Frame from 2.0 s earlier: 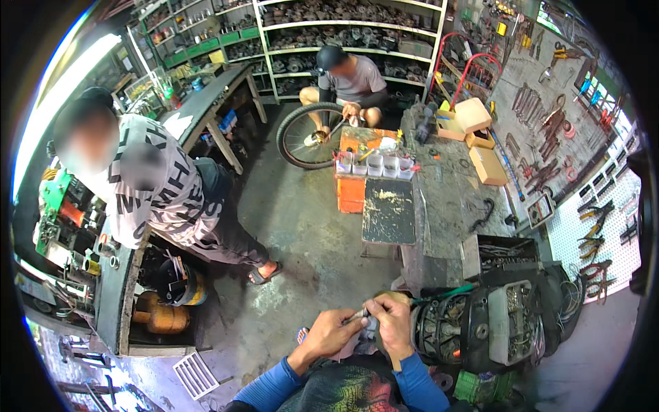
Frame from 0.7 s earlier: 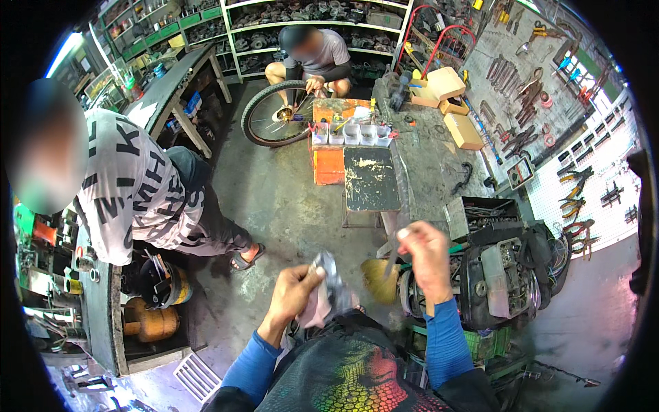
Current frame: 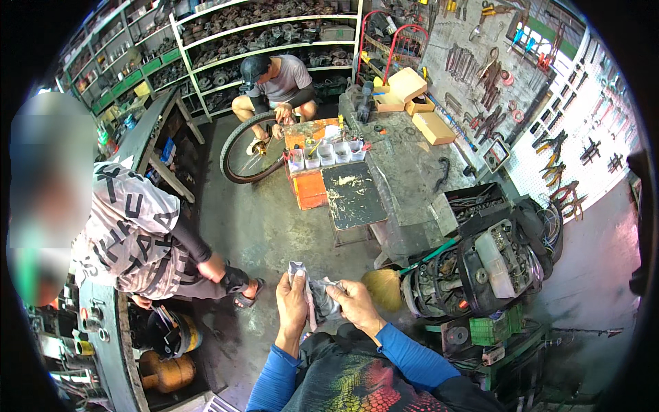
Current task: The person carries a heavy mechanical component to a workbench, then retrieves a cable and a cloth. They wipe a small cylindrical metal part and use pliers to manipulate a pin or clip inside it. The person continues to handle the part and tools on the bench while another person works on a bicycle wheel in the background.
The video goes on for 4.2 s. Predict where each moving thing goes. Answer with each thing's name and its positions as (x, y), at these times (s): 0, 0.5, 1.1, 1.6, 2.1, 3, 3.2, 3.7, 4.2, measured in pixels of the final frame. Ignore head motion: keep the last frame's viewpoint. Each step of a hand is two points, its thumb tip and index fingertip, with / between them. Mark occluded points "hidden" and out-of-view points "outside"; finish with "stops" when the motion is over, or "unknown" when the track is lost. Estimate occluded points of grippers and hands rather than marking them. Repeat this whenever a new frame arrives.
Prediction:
stained white cloth: (317, 295) (325, 279) (329, 241) (332, 256) (326, 263) (267, 354) (233, 356) (207, 359) (224, 341)
dark stool with chipped top: (353, 196) (353, 196) (351, 186) (347, 200) (330, 216) (247, 311) (220, 319) (200, 327) (177, 318)
left hand: (301, 271)/(307, 276) (312, 263)/(316, 263) (329, 225)/(324, 231) (332, 240)/(327, 244) (320, 250)/(317, 256) (255, 341)/(252, 343) (223, 341)/(223, 343) (200, 349)/(200, 349) (207, 330)/(218, 335)
right hand: (326, 289)/(327, 295) (327, 273)/(334, 281) (371, 220)/(381, 212) (369, 223)/(379, 217) (347, 208)/(359, 211) (267, 276)/(274, 285) (241, 287)/(251, 292) (226, 307)/(234, 313) (238, 356)/(239, 358)

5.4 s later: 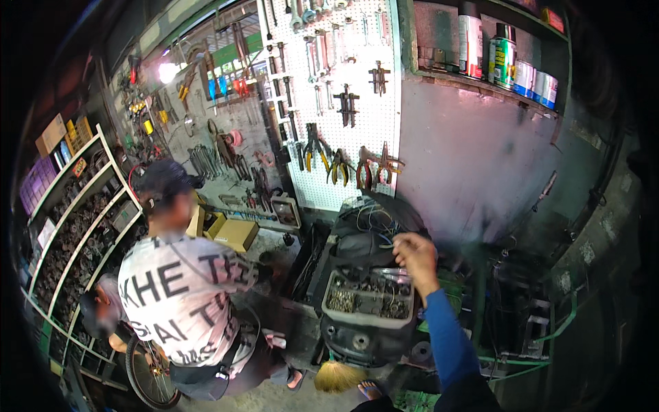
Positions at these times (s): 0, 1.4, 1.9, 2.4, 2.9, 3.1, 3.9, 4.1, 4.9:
yellow-handled long-nose pliers: (386, 165) (386, 158) (396, 152) (385, 152) (394, 135) (405, 125) (363, 188) (346, 217) (244, 386)
left hand: outside (259, 128)/(256, 127) (261, 172)/(262, 165) outside outside outside outside outside outside
right hand: (396, 243)/(392, 241) (387, 145)/(390, 143) (401, 137)/(402, 136) (390, 135)/(391, 132) (405, 119)/(406, 116) (415, 108)/(417, 106) (383, 156)/(381, 156) (366, 182)/(363, 186) (247, 347)/(244, 345)

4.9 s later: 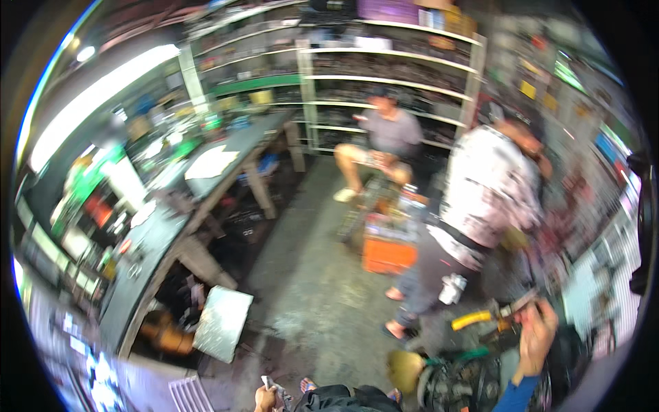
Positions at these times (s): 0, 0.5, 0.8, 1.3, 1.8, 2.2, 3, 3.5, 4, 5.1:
stained white cloth: (278, 397) (231, 401) outside (224, 401) (180, 408) (180, 385) (170, 355) (167, 348) (169, 346) (169, 307)
yellow-handled long-nose pliers: (494, 314) (276, 288) (214, 270) (164, 235) (171, 230) (152, 242) stops
left hand: (274, 386)/(275, 390) (228, 394)/(232, 394) outside (222, 400)/(228, 404) (184, 407)/(189, 410) (187, 383)/(190, 384) (180, 352)/(188, 355) (174, 353)/(176, 351) (171, 354)/(175, 352) (174, 313)/(177, 313)
right hand: (532, 304)/(527, 300) (296, 267)/(300, 264) (221, 253)/(219, 251) (159, 225)/(161, 223) (163, 221)/(164, 213) (206, 316)/(207, 318) (206, 318)/(216, 318) (204, 301)/(205, 304) (221, 322)/(227, 326) (194, 295)/(195, 297)

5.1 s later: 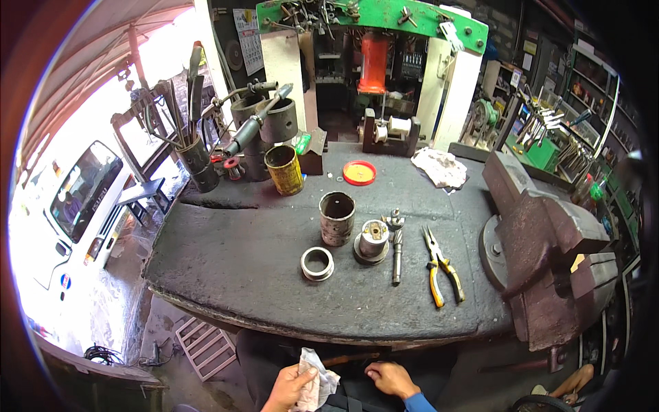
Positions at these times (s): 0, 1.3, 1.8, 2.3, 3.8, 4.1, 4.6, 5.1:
stained white cloth: (317, 381) (356, 290) stops
thin dark metal blade: hidden (466, 288) (425, 297) (416, 329) (410, 346) (415, 341) (408, 348) (410, 358)
cylindrical metal part with brass pins: (373, 240) (373, 240) (373, 240) (376, 235) (367, 315) (370, 313) (372, 319) (381, 325)
left hand: (312, 371)/(316, 374) (349, 290)/(333, 256) (374, 281)/(361, 247) (386, 250)/(368, 227) (382, 331)/(364, 294) (386, 334)/(365, 295) (389, 340)/(369, 301) (397, 343)/(379, 306)
right hand: (368, 374)/(367, 371) (465, 300)/(463, 295) (424, 315)/(416, 304) (414, 342)/(406, 336) (391, 345)/(394, 331) (393, 339)/(396, 328) (394, 345)/(398, 335) (399, 352)/(401, 342)

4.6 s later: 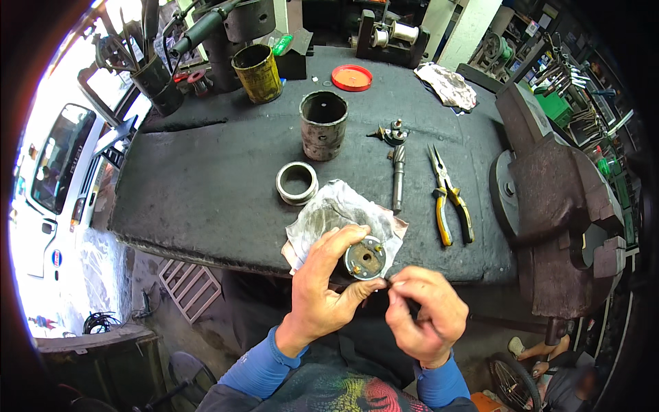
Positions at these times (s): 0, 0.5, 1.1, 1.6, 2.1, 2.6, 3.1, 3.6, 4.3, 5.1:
thin dark metal blade: (410, 302) (412, 315) (418, 320) (426, 304) (426, 301) (412, 310) (423, 294) (418, 309) (418, 316) (427, 324)
cylindrical metal part with brass pins: (364, 259) (375, 268) (384, 272) (385, 271) (382, 269) (381, 265) (381, 266) (383, 267) (386, 268) (395, 279)
left hand: (385, 286)/(360, 235) (395, 292)/(374, 243) (397, 295)/(383, 250) (397, 295)/(387, 250) (395, 289)/(386, 243) (393, 288)/(381, 237) (392, 291)/(382, 240) (393, 290)/(385, 239) (394, 292)/(387, 243) (396, 296)/(399, 256)
right hand: (392, 295)/(399, 285) (397, 304)/(403, 293) (406, 306)/(410, 297) (411, 302)/(416, 294) (405, 297)/(413, 291) (397, 296)/(406, 291) (402, 294)/(411, 285) (401, 297)/(407, 293) (409, 297)/(414, 291) (419, 306)/(423, 300)

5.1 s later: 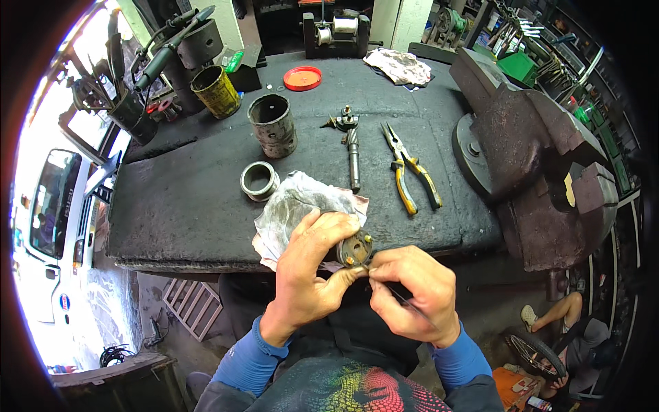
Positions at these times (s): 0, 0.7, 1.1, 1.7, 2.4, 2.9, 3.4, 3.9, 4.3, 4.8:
thin dark metal blade: (396, 291) (401, 272) (380, 261) (385, 260) (361, 242) (359, 252) (373, 236) (364, 251) (355, 253) (357, 238)
cylindrical metal part with brass pins: (353, 249) (351, 243) (329, 232) (332, 228) (322, 229) (323, 228) stops
left hand: (365, 270)/(354, 227) (365, 265)/(353, 220) (353, 251)/(330, 206) (350, 249)/(325, 205) (346, 247)/(318, 203) (344, 244)/(318, 202) (344, 247)/(322, 202) (347, 246)/(318, 201) stops
right hand: (386, 274)/(386, 266) (386, 264)/(389, 256) (363, 246)/(362, 238) (362, 247)/(359, 238) (345, 237)/(346, 226) (343, 237)/(341, 226) (344, 241)/(343, 229) (343, 241)/(341, 230) stops

